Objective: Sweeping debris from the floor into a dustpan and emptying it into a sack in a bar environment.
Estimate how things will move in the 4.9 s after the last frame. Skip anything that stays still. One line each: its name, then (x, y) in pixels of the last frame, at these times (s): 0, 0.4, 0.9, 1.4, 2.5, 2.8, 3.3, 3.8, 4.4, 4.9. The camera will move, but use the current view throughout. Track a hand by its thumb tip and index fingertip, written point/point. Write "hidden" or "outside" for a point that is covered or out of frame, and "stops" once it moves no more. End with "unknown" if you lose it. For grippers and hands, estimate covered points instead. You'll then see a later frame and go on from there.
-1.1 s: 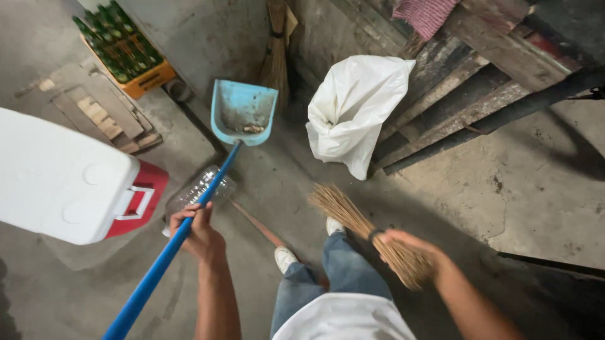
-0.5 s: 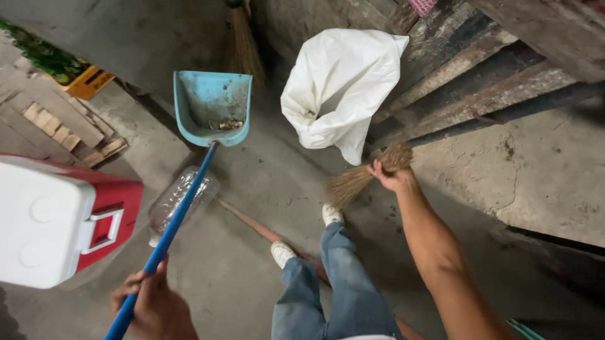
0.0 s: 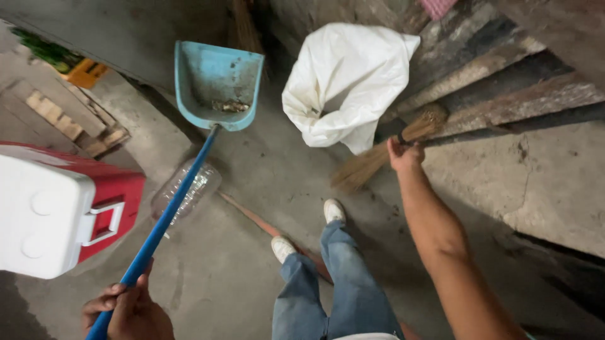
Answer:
blue long-handled dustpan: (218, 93) (200, 85) (159, 126) (257, 125) (382, 166) (414, 161) (402, 156) (378, 150) (388, 172) (384, 177)
white sack: (345, 83) (345, 83) (345, 83) (366, 90) (377, 101) (385, 117) (384, 121) (376, 118) (373, 118) (371, 119)
left hand: (131, 287)/(114, 303) (137, 271)/(120, 286) (137, 282)/(121, 299) (113, 298)/(84, 320) (242, 298)/(225, 331) (296, 288)/(304, 305) (269, 318)/(281, 336) outside outside outside
right hand: (417, 139)/(403, 134) (356, 113)/(352, 123) (353, 106)/(352, 114) (361, 131)/(359, 133) (349, 134)/(346, 141) (338, 138)/(338, 144) (337, 141)/(339, 140) (329, 141)/(330, 143) (328, 133)/(329, 135) (333, 129)/(333, 131)

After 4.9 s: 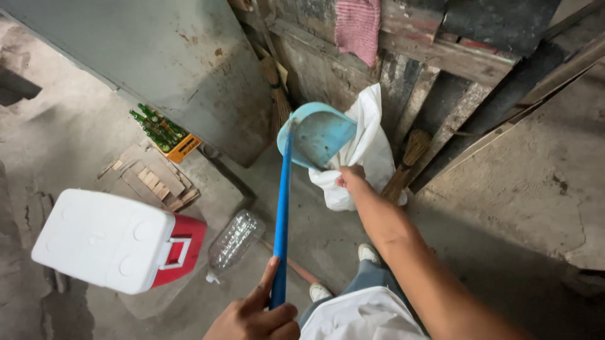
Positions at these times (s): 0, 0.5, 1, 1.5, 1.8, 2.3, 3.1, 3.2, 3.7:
blue long-handled dustpan: (314, 136) (297, 137) (260, 135) (268, 125) (273, 125) (253, 137) (208, 171) (205, 170) (238, 158)
short brown stick broom: (405, 168) (405, 168) (405, 168) (392, 171) (395, 167) (368, 200) (235, 164) (235, 157) (255, 121)
white sack: (362, 151) (363, 147) (345, 141) stops
left hand: (281, 317)/(271, 325) (224, 296)/(211, 305) (171, 239)/(173, 251) (211, 181)/(205, 186) (225, 171)/(219, 172) (216, 178)/(212, 176) (198, 172)/(193, 168) (200, 167)/(194, 162) (230, 137)/(233, 133)
right hand: (341, 168)/(342, 170) (346, 172)/(347, 175) (371, 182)/(374, 185) (399, 167)/(418, 168) (399, 166)/(423, 171) (377, 215)/(389, 213) (268, 166)/(279, 161) (268, 159)/(278, 157) (271, 133)/(284, 136)

